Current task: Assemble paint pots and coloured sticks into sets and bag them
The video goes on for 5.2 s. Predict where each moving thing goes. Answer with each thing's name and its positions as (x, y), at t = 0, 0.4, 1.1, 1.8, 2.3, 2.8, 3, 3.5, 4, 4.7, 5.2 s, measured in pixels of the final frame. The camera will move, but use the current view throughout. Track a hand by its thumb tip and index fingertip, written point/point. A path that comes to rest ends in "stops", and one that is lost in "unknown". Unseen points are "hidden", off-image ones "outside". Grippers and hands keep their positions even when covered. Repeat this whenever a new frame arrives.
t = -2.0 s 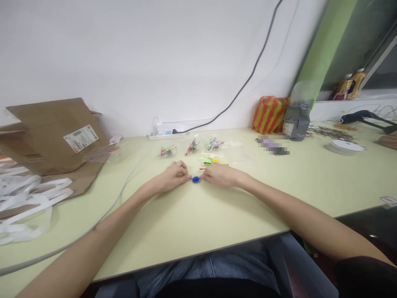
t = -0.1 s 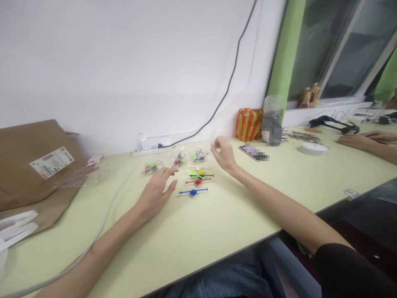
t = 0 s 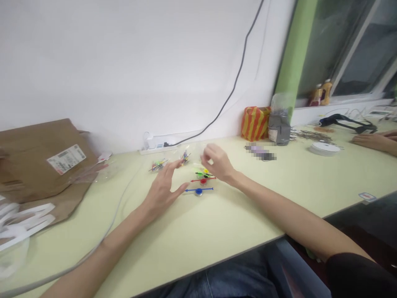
yellow arrow stick with round hub: (206, 171) hidden hidden hidden hidden (206, 170) (207, 169) (198, 162) (184, 178) (175, 182) (170, 185)
black arrow stick with round hub: (207, 176) (207, 176) (207, 176) (207, 176) (207, 176) (207, 176) (207, 176) (207, 176) (207, 177) (208, 177) (204, 162)
clear plastic bag: (195, 156) (173, 172) (174, 164) (176, 180) (189, 180) (178, 170) (180, 170) (177, 168) (180, 171) (176, 169) (180, 176)
left hand: (187, 181)/(184, 163) (172, 175)/(167, 159) (174, 172)/(170, 178) (161, 179)/(178, 167) (180, 185)/(192, 165) (170, 178)/(169, 153) (172, 179)/(173, 155) (172, 179)/(169, 154) (177, 181)/(175, 156) (174, 180)/(169, 156) (174, 186)/(176, 162)
right hand: (205, 155)/(206, 161) (182, 186)/(176, 174) (187, 174)/(182, 161) (186, 182)/(181, 181) (185, 195)/(173, 192) (206, 169)/(210, 170) (209, 169)/(212, 171) (201, 160)/(202, 163) (186, 175)/(189, 177) (205, 173)/(209, 175) (205, 164)/(204, 168)

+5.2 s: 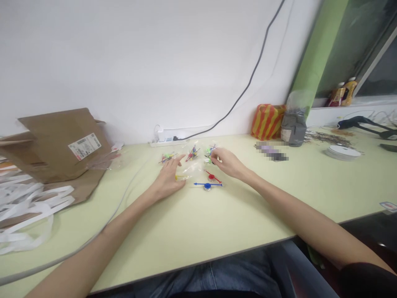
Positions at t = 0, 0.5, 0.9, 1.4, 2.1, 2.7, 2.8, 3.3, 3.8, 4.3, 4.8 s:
red arrow stick with round hub: (212, 176) (212, 176) (212, 176) (212, 176) (212, 176) (212, 176) (212, 176) (212, 176) (212, 176) (210, 165) (207, 149)
yellow arrow stick with round hub: (179, 177) (176, 175) (180, 176) (184, 175) (184, 172) (184, 169) (185, 169) (184, 168) (182, 167) (183, 166) (178, 167)
black arrow stick with round hub: (214, 157) (215, 154) (203, 159) (194, 166) (177, 162) (178, 165) (180, 166) (181, 170) (174, 161) (171, 160) (172, 163)
green arrow stick with round hub: (208, 169) (208, 169) (208, 169) hidden hidden (216, 154) (216, 148) (200, 161) (180, 153) (176, 155) (179, 160)
clear plastic bag: (190, 169) (188, 167) (189, 167) (192, 168) (188, 157) (182, 157) (183, 157) (188, 164) (181, 153) (175, 154) (182, 157)
left hand: (183, 179)/(186, 156) (180, 178)/(182, 159) (185, 178)/(188, 156) (189, 179)/(192, 157) (183, 167)/(187, 160) (188, 169)/(185, 159) (189, 170)/(186, 160) (181, 176)/(191, 159) (182, 166)/(181, 152) (184, 163)/(178, 152) (183, 167)/(177, 151)
right hand: (214, 159)/(213, 164) (215, 150)/(215, 154) (205, 155)/(204, 157) (199, 165)/(193, 164) (221, 155)/(208, 149) (228, 156)/(222, 157) (228, 150)/(218, 148) (208, 156)/(205, 159) (215, 152)/(207, 151) (209, 167)/(211, 169) (211, 146)/(211, 147)

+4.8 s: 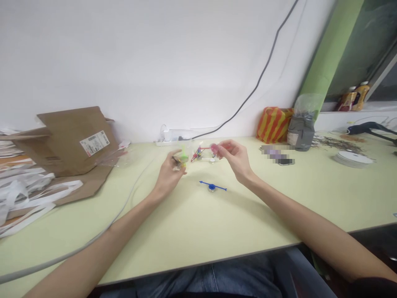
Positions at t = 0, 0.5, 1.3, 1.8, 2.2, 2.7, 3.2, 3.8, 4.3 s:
blue arrow stick with round hub: (212, 187) (212, 187) (212, 187) (212, 187) (212, 187) (212, 187) (212, 189) (222, 142) (208, 162)
red arrow stick with round hub: (215, 149) (206, 163) (195, 163) (197, 162) (196, 164) (198, 166) (183, 153) (197, 169) (205, 183)
yellow arrow stick with round hub: (184, 166) hidden hidden hidden hidden hidden (186, 160) (196, 180) (202, 194)
black arrow stick with round hub: (177, 162) (181, 163) (187, 165) (188, 164) (188, 167) (190, 169) (177, 157) (189, 169) (196, 178)
green arrow stick with round hub: (184, 159) (197, 166) (199, 164) (201, 168) (198, 169) (203, 167) (188, 155) (202, 171) (209, 187)
clear plastic bag: (188, 156) (196, 164) (193, 161) (195, 156) (198, 157) (199, 160) (180, 149) (195, 164) (202, 180)
left hand: (188, 166)/(183, 151) (189, 172)/(197, 156) (193, 168)/(194, 153) (197, 171)/(195, 154) (197, 174)/(198, 163) (200, 177)/(201, 162) (191, 163)/(189, 158) (200, 174)/(199, 163) (205, 191)/(210, 174)
right hand: (218, 146)/(217, 148) (211, 159)/(211, 163) (224, 163)/(218, 166) (233, 139)/(231, 141) (230, 142)/(225, 142) (210, 159)/(202, 157) (208, 185)/(215, 187) (228, 145)/(221, 141) (216, 156)/(211, 159)

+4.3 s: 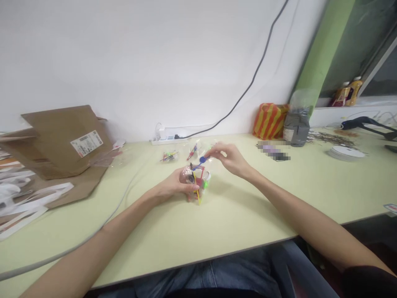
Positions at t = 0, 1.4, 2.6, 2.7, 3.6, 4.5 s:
blue arrow stick with round hub: (203, 160) (194, 170) (191, 182) (192, 182) (190, 191) (213, 168)
red arrow stick with round hub: (200, 181) (200, 176) (199, 185) (200, 183) (199, 193) hidden
yellow arrow stick with round hub: (198, 193) (197, 188) (200, 193) (201, 192) (200, 202) hidden
clear plastic bag: (197, 179) (201, 173) (196, 184) (196, 182) (195, 192) (218, 170)
left hand: (200, 190)/(205, 173) (198, 189)/(203, 171) (192, 166)/(197, 171) (189, 163)/(194, 168) (185, 165)/(187, 170) (193, 168)/(182, 172)
right hand: (211, 154)/(206, 157) (208, 146)/(205, 144) (202, 158)/(204, 165) (202, 159)/(203, 164) (209, 158)/(206, 166) (211, 148)/(214, 153)

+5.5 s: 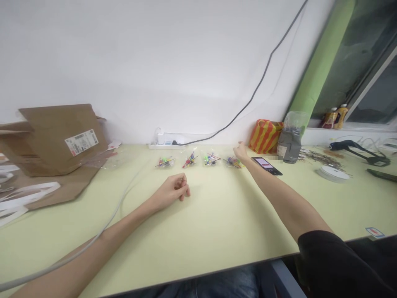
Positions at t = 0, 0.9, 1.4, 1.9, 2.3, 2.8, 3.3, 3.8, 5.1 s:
clear plastic bag: (165, 162) (165, 162) (165, 162) (165, 162) (165, 162) (165, 162) (167, 161) (166, 171) (218, 166)
left hand: (189, 187)/(182, 189) (173, 188)/(170, 189) (174, 189)/(170, 188) (176, 171)/(185, 176) (168, 173)/(179, 172) (175, 173)/(175, 161) (172, 176)/(173, 167) (173, 174)/(177, 168) (191, 197)/(194, 173)

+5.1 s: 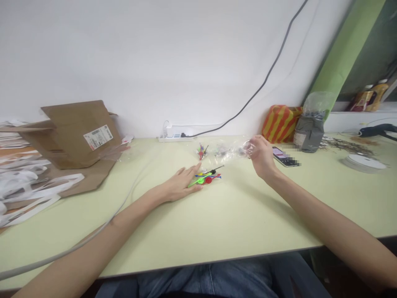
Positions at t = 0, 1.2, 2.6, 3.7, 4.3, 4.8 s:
clear plastic bag: (228, 155) (180, 132) (170, 155) hidden hidden hidden
red arrow stick with round hub: (208, 180) (210, 191) (210, 191) (210, 191) hidden hidden
blue arrow stick with round hub: hidden (209, 178) (209, 178) (216, 168) stops
green arrow stick with round hub: (200, 180) (200, 181) (200, 181) (218, 169) (229, 168) (229, 168)
yellow arrow stick with round hub: hidden (202, 174) (202, 174) (217, 166) stops
black arrow stick with round hub: (213, 171) (216, 170) (216, 170) (227, 165) stops
left hand: (201, 187)/(204, 164) (198, 166)/(201, 156) (170, 160)/(160, 149) (193, 171)/(202, 161) (194, 178)/(203, 164) (197, 181)/(209, 167)
right hand: (251, 139)/(254, 144) (217, 162)/(214, 159) (218, 166)/(217, 169) (226, 165)/(222, 164) (211, 186)/(203, 189) (216, 178)/(205, 175)

